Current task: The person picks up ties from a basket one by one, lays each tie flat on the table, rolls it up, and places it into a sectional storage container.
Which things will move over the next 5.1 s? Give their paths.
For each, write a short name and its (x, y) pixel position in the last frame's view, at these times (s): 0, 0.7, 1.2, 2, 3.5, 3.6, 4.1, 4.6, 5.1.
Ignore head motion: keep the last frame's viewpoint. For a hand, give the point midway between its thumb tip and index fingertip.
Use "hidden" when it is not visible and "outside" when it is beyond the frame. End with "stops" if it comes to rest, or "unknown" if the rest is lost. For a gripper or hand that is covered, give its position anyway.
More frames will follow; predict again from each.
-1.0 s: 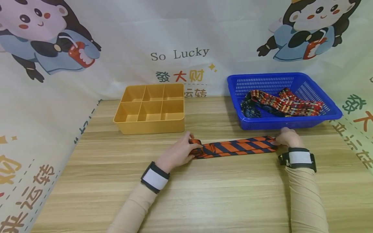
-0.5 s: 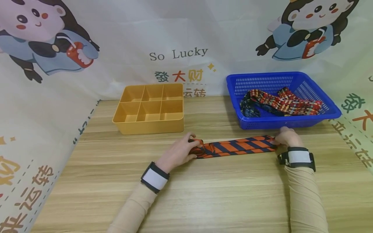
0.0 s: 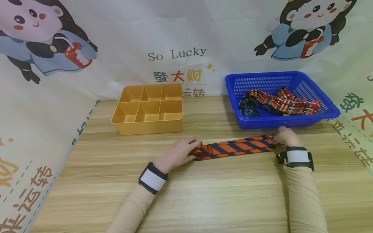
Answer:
orange and navy striped tie: (233, 148) (230, 149) (225, 150) (202, 152) (203, 154) (203, 154) (206, 154) (214, 153) (217, 152)
right hand: (264, 137) (257, 137) (239, 137) (195, 147) (199, 152) (199, 152) (204, 152) (229, 147) (227, 146)

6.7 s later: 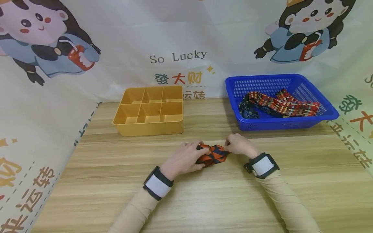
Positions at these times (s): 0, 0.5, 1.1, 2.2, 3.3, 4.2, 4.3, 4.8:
orange and navy striped tie: (212, 155) (210, 156) (208, 156) (202, 155) (186, 163) (134, 108) (135, 108) (136, 115)
left hand: (201, 157) (199, 154) (200, 152) (201, 151) (182, 160) (129, 104) (131, 108) (134, 116)
right hand: (218, 146) (214, 142) (205, 139) (199, 152) (177, 126) (174, 127) stops

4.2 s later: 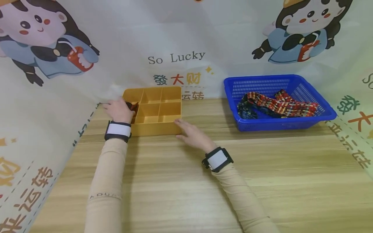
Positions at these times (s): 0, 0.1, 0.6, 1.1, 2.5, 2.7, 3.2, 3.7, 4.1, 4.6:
orange and navy striped tie: (133, 108) (134, 109) (134, 115) (127, 118) stops
red multicolored checked tie: (282, 106) (282, 106) (282, 106) (282, 106) hidden (273, 103) (273, 103) (272, 97) (273, 74) (254, 90)
left hand: (128, 105) (130, 108) (133, 117) (163, 116) (172, 126) stops

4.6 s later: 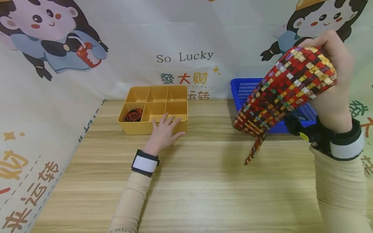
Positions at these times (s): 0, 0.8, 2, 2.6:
red multicolored checked tie: (265, 92) (230, 120) (193, 140) (201, 141)
left hand: (180, 124) (209, 136) (188, 122) (199, 130)

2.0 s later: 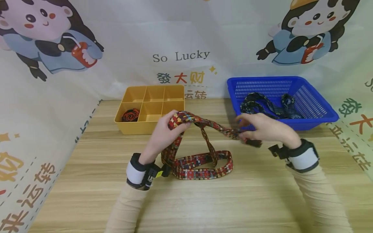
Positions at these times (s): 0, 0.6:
red multicolored checked tie: (189, 139) (198, 139)
left hand: (185, 122) (196, 129)
right hand: (228, 126) (199, 132)

